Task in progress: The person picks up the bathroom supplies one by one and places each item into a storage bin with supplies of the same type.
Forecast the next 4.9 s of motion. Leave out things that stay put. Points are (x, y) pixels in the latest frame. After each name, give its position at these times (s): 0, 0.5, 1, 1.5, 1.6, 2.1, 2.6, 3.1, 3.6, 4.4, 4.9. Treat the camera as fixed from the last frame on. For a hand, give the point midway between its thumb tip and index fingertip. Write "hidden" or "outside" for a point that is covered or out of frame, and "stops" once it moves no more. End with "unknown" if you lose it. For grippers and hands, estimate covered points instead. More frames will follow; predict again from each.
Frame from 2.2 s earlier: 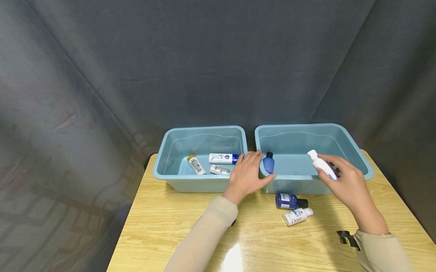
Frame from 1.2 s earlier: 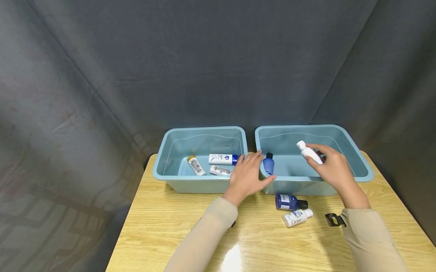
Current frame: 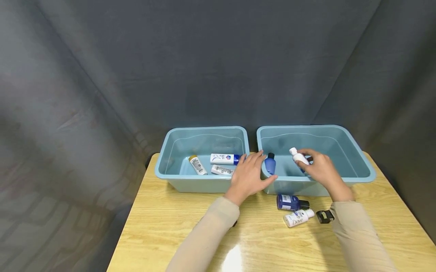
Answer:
small white bottle with white cap: (300, 159) (300, 161) (292, 173) stops
right hand: (302, 157) (301, 160) (304, 160) (306, 155) (307, 154) (313, 156) (317, 167) (324, 176) (320, 189) (313, 208) (314, 214)

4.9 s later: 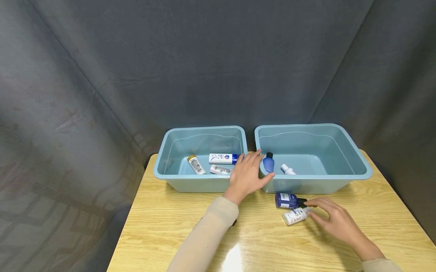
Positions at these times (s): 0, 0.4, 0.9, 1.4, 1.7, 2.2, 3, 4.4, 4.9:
white Dove bottle: (296, 216) (296, 216) (296, 216) (296, 216) (296, 215) (295, 217) (297, 217) (304, 209) (308, 202)
right hand: (312, 212) (307, 212) (302, 215) (301, 215) (300, 217) (299, 219) (301, 219) (311, 212) (314, 206)

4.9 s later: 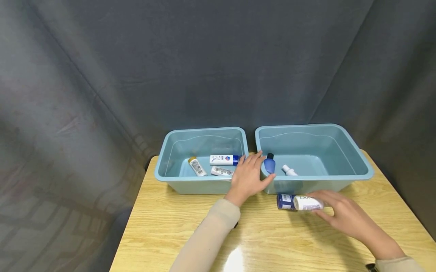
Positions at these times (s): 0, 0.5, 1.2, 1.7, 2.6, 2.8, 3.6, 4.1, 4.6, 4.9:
white Dove bottle: (309, 203) (316, 196) (323, 185) (319, 176) (314, 161) (315, 158) stops
right hand: (316, 207) (320, 200) (326, 189) (324, 180) (319, 165) (318, 160) stops

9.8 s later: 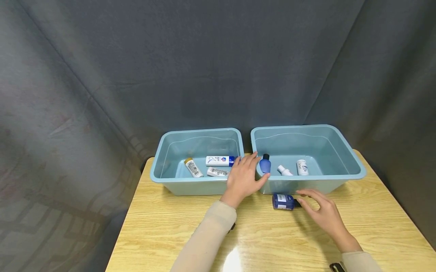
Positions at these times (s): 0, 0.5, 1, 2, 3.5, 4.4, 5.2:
right hand: (303, 199) (298, 200) (296, 202) (290, 200) (287, 206) (289, 207) (295, 208)

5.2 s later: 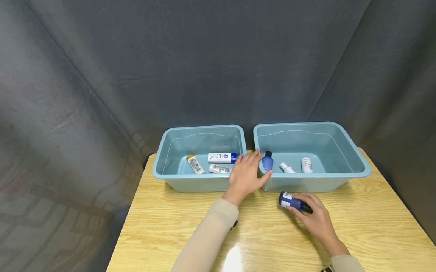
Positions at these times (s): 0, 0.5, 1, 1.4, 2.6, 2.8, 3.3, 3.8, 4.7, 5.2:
dark blue bottle with white label and black cap: (294, 202) (299, 203) (305, 202) (312, 201) (330, 194) (335, 192) (346, 187) (352, 180) (356, 167) (356, 165)
right hand: (297, 206) (300, 206) (309, 206) (317, 205) (337, 197) (342, 195) (354, 187) (361, 181) (365, 167) (365, 164)

